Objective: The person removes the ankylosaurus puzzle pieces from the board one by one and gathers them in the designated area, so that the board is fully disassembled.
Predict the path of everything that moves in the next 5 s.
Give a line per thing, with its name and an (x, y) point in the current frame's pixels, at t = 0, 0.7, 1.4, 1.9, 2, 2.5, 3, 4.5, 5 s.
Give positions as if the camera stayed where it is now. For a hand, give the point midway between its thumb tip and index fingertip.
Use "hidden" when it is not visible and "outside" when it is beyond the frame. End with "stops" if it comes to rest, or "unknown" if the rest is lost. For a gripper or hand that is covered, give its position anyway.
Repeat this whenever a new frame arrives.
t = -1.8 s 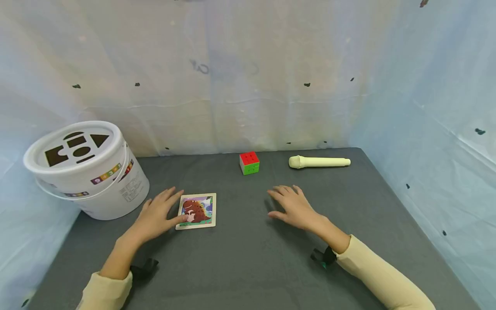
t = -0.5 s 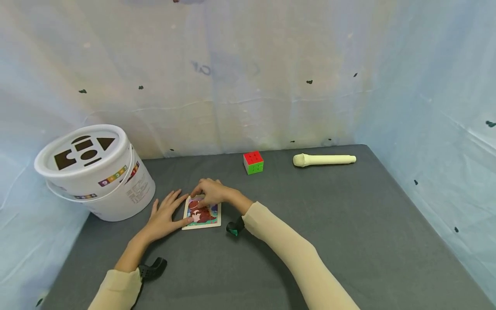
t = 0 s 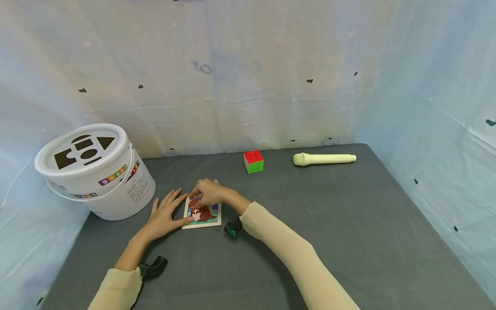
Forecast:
purple and red corner puzzle piece: (194, 202) (194, 202) (193, 201) (194, 200) (194, 200) (195, 196) (200, 194) (234, 194) (231, 195)
right hand: (187, 204) (187, 204) (187, 204) (187, 203) (186, 202) (186, 198) (191, 192) (227, 196) (224, 196)

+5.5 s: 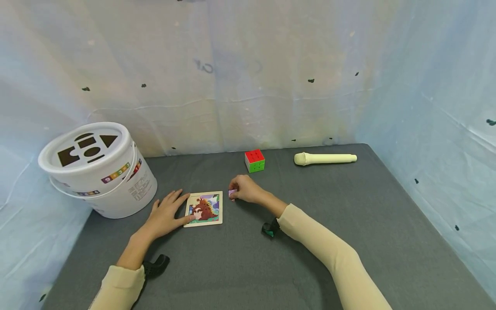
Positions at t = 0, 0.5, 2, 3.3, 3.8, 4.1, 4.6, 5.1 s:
right hand: (226, 195) (224, 195) (195, 205) (193, 207) (194, 207) (192, 208) (195, 209) (196, 206)

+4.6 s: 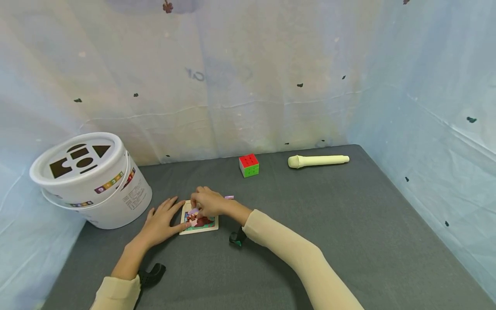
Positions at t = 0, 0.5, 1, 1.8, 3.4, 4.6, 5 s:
purple and red edge puzzle piece: (195, 210) (196, 208) (201, 200) (239, 186) (246, 198) stops
right hand: (191, 215) (191, 212) (191, 203) (233, 188) (240, 200) stops

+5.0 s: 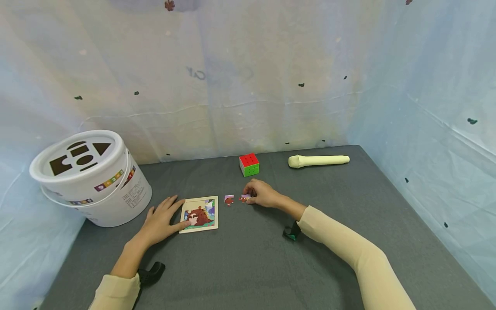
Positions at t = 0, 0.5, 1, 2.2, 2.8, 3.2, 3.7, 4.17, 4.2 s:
right hand: (242, 200) (237, 199) (207, 206) (202, 211) (201, 208) (201, 207) (202, 203) stops

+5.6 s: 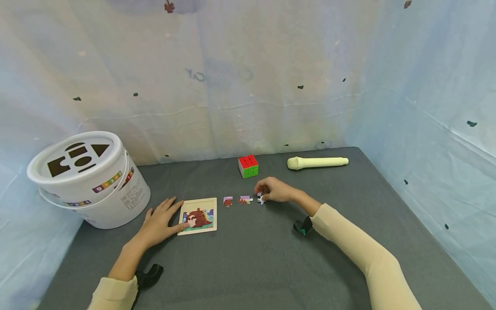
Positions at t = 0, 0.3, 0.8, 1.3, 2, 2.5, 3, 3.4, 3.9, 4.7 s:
right hand: (255, 198) (253, 198) (254, 200) (255, 201) (224, 199) (185, 211) (180, 216) stops

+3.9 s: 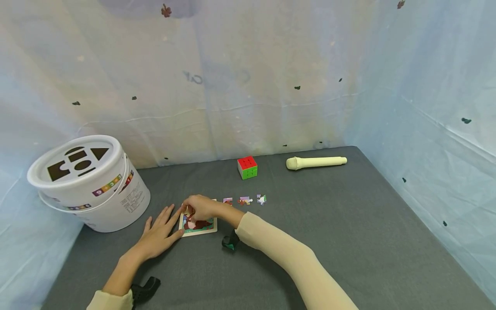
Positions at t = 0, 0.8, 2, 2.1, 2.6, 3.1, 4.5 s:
blue and pink edge puzzle piece: (187, 219) (186, 219) (185, 216) (185, 215) (184, 216) (187, 214) (230, 216)
right hand: (182, 218) (181, 220) (180, 220) (180, 220) (179, 220) (180, 219) (225, 217)

